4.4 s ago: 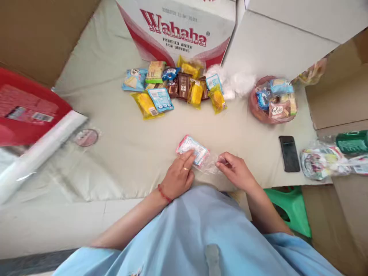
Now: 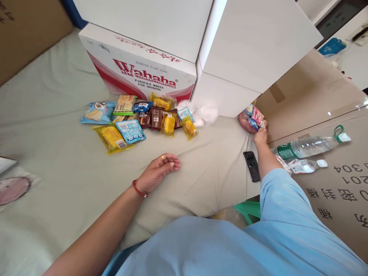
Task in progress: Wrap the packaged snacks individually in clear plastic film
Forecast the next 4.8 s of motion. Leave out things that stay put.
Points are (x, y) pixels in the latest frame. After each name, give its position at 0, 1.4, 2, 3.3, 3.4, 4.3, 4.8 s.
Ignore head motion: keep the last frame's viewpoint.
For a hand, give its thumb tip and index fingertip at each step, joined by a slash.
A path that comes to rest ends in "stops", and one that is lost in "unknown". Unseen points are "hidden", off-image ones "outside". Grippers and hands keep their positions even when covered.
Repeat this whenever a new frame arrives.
clear plastic film sheet: hidden (214, 117) (172, 154) (171, 157) (169, 153) stops
small wad of plastic film: hidden hidden (180, 149) (179, 160) (182, 158) (197, 141) (205, 130)
left hand: (175, 162)/(177, 159) (162, 169)/(162, 168) (171, 159)/(166, 149) (166, 152)/(162, 151) (161, 148)/(157, 149) unknown
right hand: (255, 129)/(260, 126) (219, 110)/(221, 112) (179, 149)/(186, 155) (183, 150)/(189, 156) (186, 149)/(191, 155) (195, 145)/(198, 140) (171, 158)/(175, 152)

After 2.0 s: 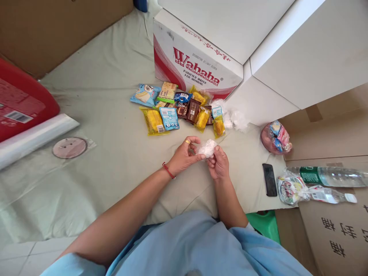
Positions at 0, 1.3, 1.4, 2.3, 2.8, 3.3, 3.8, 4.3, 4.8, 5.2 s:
small wad of plastic film: (210, 146) (206, 157) (209, 155) (223, 141) (234, 133) stops
left hand: (205, 155)/(199, 144) (202, 147)/(196, 144) (197, 142)/(192, 142) unknown
right hand: (216, 147)/(215, 153) (217, 149)/(217, 154) (219, 148)/(219, 154) (224, 146)/(226, 141) (205, 153)/(207, 148) (223, 147)/(222, 150) (215, 149)/(216, 149) (214, 155)/(214, 148) (224, 154)/(224, 156) (227, 159)/(226, 162)

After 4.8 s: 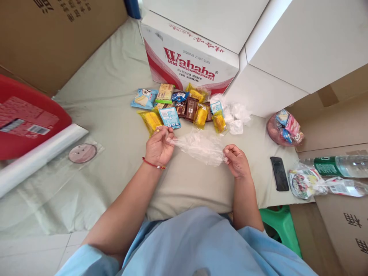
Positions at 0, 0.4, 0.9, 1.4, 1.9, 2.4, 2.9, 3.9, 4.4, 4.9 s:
clear plastic film sheet: (200, 147) (204, 151) (205, 161) (204, 156) (208, 158) (205, 156) (199, 157) (211, 178) (213, 173) (215, 162)
left hand: (168, 126)/(165, 129) (194, 149)/(194, 140) (197, 146)/(196, 149) (189, 139)/(191, 146) (196, 147)/(200, 147) (172, 125)/(185, 133) (173, 128)/(186, 132) (193, 149)/(193, 145) (191, 165)/(193, 150) (183, 153)/(182, 138)
right hand: (225, 150)/(226, 151) (227, 154)/(228, 158) (228, 148)/(226, 151) (224, 154)/(225, 154) (218, 154)/(219, 142) (236, 155)/(237, 155) (194, 167)/(198, 155) (229, 146)/(226, 154) (240, 156)/(239, 155) (223, 149)/(223, 141)

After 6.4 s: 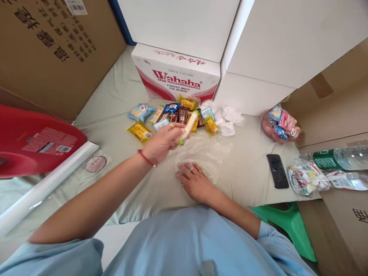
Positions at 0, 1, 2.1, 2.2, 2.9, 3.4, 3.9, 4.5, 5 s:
green-edged cracker packet: (189, 127) (208, 163) (187, 166) (189, 166) (196, 166) (221, 154) (188, 168) (180, 172) (180, 172)
light blue and white snack packet: (161, 124) (161, 124) (161, 124) (161, 124) (161, 124) (161, 124) (161, 124) (161, 124) (163, 135)
left hand: (185, 131)/(185, 129) (168, 164)/(170, 159) (173, 178)/(174, 166) (170, 179)/(173, 167) (174, 173)/(188, 163) (175, 182)/(179, 161) (169, 177)/(174, 159) (170, 193)/(172, 161) (168, 192)/(172, 161)
right hand: (183, 184)/(175, 175) (210, 167)/(206, 156) (197, 174)/(191, 164) (199, 173)/(194, 164) (205, 174)/(201, 165) (224, 165)/(226, 154) (201, 180)/(199, 166) (197, 154)/(196, 153) (169, 134)/(171, 133)

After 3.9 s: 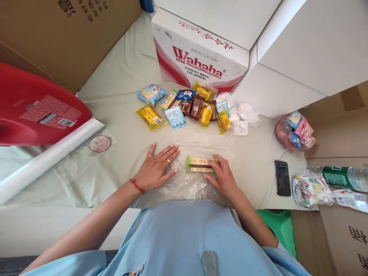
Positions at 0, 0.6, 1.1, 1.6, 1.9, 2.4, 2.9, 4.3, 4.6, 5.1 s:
clear plastic film sheet: (195, 173) (195, 173) (195, 173) (195, 173) (195, 173) (195, 173) (199, 169) (200, 166) (200, 164) (202, 163)
green-edged cracker packet: (201, 165) (193, 168) (193, 168) (193, 168) (193, 168) (193, 168) (193, 168) (191, 166) (191, 165) (191, 158)
light blue and white snack packet: (175, 117) (175, 117) (174, 123) (213, 161) (197, 168) (201, 167) (202, 168) (201, 167) (201, 167) (200, 163)
left hand: (175, 168)/(182, 151) (174, 184)/(179, 152) (171, 183)/(180, 152) (172, 182)/(179, 152) (171, 181)/(178, 151) (159, 175)/(180, 161) (159, 179)/(171, 160) (176, 169)/(176, 169) (183, 171)/(184, 164) (180, 171)/(182, 166)
right hand: (207, 176)/(207, 162) (208, 150)/(206, 148) (180, 123)/(181, 122) (218, 154)/(216, 156) (200, 161)/(197, 161) (212, 168)/(208, 164) (223, 188)/(218, 187) (225, 165)/(218, 165) (226, 163)/(220, 162) (224, 161)/(218, 160)

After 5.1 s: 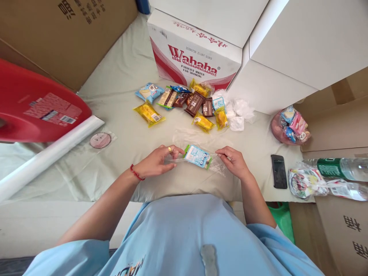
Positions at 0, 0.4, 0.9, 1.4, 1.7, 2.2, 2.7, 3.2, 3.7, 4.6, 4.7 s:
left hand: (177, 165)/(179, 160) (177, 152)/(178, 151) (177, 161)/(181, 155) (195, 165)/(203, 158) (195, 166)/(202, 158) stops
right hand: (220, 154)/(214, 154) (220, 152)/(215, 152) (220, 150)/(216, 149) (200, 141)/(196, 141) (177, 156)/(176, 153) (177, 143)/(162, 145) (157, 129)/(159, 132) (172, 147)/(173, 147) (167, 150)/(171, 152) (182, 160)/(182, 158) (181, 158)/(182, 155)

